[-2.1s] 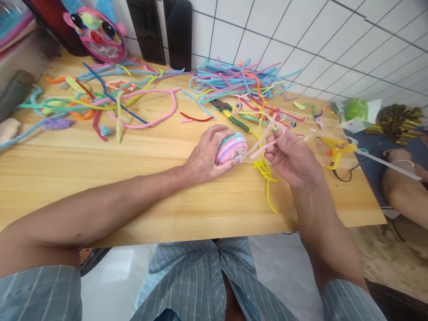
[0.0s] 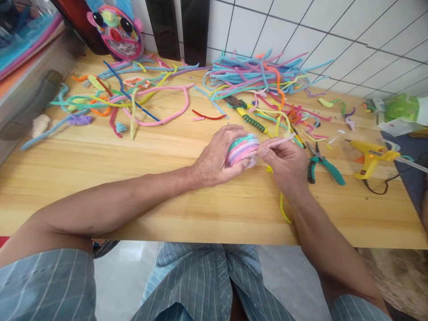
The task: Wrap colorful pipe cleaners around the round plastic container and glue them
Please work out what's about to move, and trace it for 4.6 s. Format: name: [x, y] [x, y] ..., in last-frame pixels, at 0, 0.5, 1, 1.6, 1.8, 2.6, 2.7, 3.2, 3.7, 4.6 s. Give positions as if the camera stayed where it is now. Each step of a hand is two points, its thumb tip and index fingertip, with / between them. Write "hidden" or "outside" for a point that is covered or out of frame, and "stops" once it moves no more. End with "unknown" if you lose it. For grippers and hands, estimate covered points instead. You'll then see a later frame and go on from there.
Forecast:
pale pink pipe cleaner: [274, 143] [273, 143] [273, 142] [269, 140] [265, 145] [260, 143] [259, 142] [262, 143] stops
left hand: [246, 164]/[248, 136] [247, 159]/[249, 136] [248, 158]/[249, 137] [245, 152]/[242, 134] [245, 152]/[242, 134] [246, 152]/[243, 134] [247, 152]/[242, 134] [248, 156]/[249, 137] stops
right hand: [253, 146]/[259, 151] [250, 147]/[259, 153] [248, 145]/[256, 152] [258, 144]/[264, 154] [251, 147]/[257, 147] [249, 146]/[252, 144] [247, 146]/[251, 144] [255, 148]/[256, 144] [252, 148]/[252, 149] [255, 149]/[257, 153]

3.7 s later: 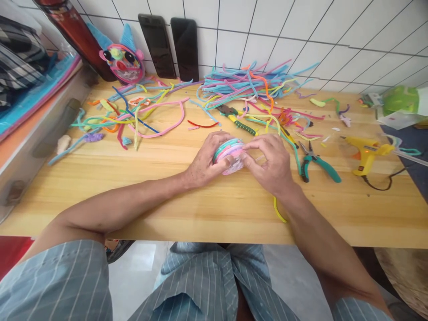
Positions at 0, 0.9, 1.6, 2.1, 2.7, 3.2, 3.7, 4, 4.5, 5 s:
round plastic container wrapped in pipe cleaners: [229, 156] [231, 156] [229, 153] [228, 149] [215, 123] [256, 110] [236, 153] [229, 160] [224, 155] [222, 155]
pale pink pipe cleaner: [247, 148] [249, 148] [244, 143] [241, 141] [242, 133] [273, 139] [264, 138] [256, 140] [242, 133] [241, 136]
left hand: [233, 159]/[235, 140] [235, 160]/[234, 140] [235, 155]/[233, 138] [231, 150]/[228, 135] [199, 108]/[200, 99] [249, 71]/[246, 78] [236, 150]/[225, 129] [231, 164]/[227, 143] [227, 162]/[225, 141] [221, 158]/[224, 138]
right hand: [240, 151]/[241, 152] [243, 152]/[245, 156] [239, 157]/[239, 148] [230, 169]/[241, 137] [237, 153]/[240, 137] [243, 137]/[242, 131] [258, 142]/[252, 151] [253, 149]/[253, 150] [236, 159]/[235, 145] [223, 170]/[230, 148]

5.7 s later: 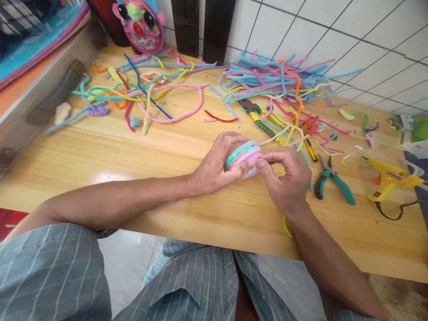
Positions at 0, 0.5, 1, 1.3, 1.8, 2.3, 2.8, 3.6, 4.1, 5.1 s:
left hand: [246, 167]/[249, 142] [244, 166]/[251, 145] [255, 172]/[249, 145] [254, 168]/[246, 145] [249, 171]/[251, 144] [246, 170]/[252, 145] [249, 174]/[252, 145] [240, 139]/[240, 144] [245, 145]/[243, 123] [258, 168]/[259, 151]

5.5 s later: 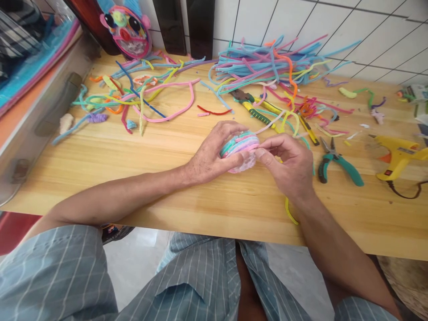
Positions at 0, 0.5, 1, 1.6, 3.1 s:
pale pink pipe cleaner: [268, 126] [268, 127] [269, 127] [267, 128] [267, 114]
left hand: [245, 156]/[248, 132] [246, 159]/[249, 136] [250, 154]/[251, 138] [253, 153]/[242, 138] [242, 154]/[239, 131]
right hand: [253, 150]/[258, 151] [251, 149]/[259, 153] [252, 150]/[259, 155] [251, 152]/[258, 153] [251, 162]/[255, 142]

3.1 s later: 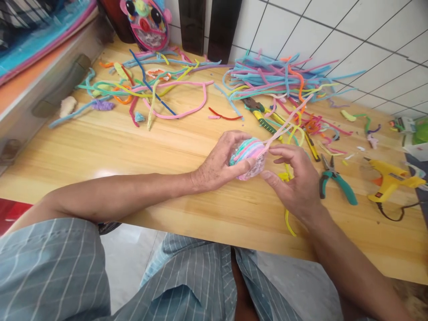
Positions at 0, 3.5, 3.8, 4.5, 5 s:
round plastic container wrapped in pipe cleaners: [247, 159] [250, 164] [251, 165] stops
pale pink pipe cleaner: [282, 128] [286, 138] [287, 137] [277, 129] [300, 128]
left hand: [252, 162]/[251, 139] [251, 175]/[257, 143] [253, 175]/[256, 146] [256, 190]/[263, 149] [253, 186]/[263, 148]
right hand: [259, 171]/[267, 152] [217, 290]/[201, 300] [256, 202]/[256, 188] [264, 184]/[276, 154] [273, 183]/[280, 153]

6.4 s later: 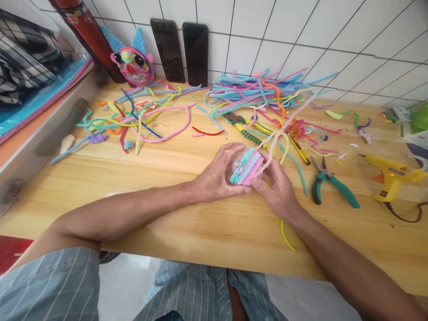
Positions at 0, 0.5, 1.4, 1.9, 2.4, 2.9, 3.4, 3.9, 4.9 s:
pale pink pipe cleaner: [277, 136] [279, 135] [283, 128] [291, 131] [285, 123] [284, 130] [307, 130] [297, 142] [294, 144]
left hand: [250, 197]/[248, 147] [249, 188]/[246, 147] [245, 181]/[248, 146] [247, 182]/[247, 145] [246, 184]/[251, 149] [244, 184]/[250, 148] [246, 186]/[251, 150] [247, 187]/[253, 151] [245, 194]/[248, 147]
right hand: [248, 181]/[254, 151] [246, 180]/[253, 151] [245, 176]/[252, 148] [253, 173]/[255, 146] [246, 177]/[251, 149] [248, 178]/[253, 148] [268, 166]/[263, 161] [263, 164]/[260, 161] [264, 161]/[261, 161]

